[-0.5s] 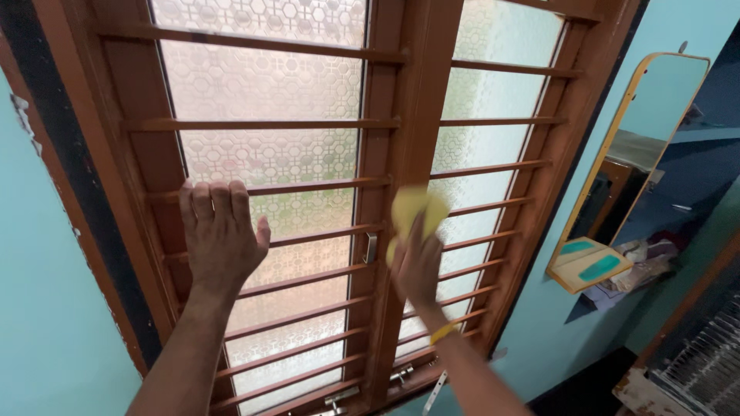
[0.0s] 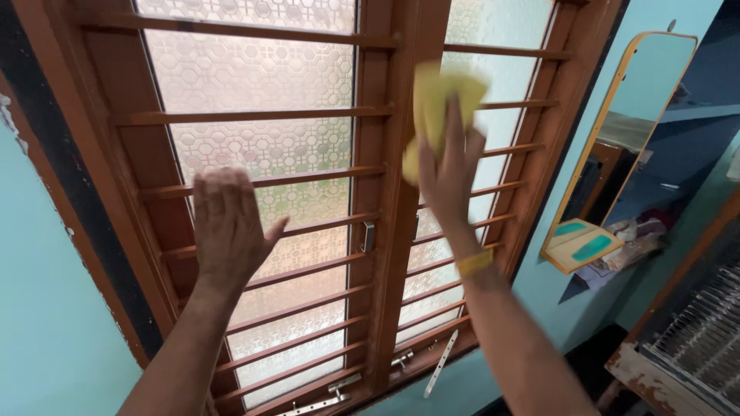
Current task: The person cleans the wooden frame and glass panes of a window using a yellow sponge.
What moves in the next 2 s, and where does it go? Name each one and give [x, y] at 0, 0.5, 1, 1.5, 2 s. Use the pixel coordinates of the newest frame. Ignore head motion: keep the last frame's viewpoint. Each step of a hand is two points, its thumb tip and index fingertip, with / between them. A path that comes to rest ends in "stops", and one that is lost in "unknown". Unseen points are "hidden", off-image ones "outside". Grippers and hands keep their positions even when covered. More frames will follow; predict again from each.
yellow sponge: [443, 110] [402, 238] [423, 214] [377, 306] [341, 362]
left hand: [285, 216]/[238, 167] [274, 231]/[263, 162] [275, 235]/[262, 168] [269, 237]/[262, 166] [258, 227]/[276, 175]
right hand: [420, 146]/[448, 110] [387, 264]/[406, 238] [412, 248]/[426, 216] [385, 329]/[380, 308] [326, 376]/[344, 343]

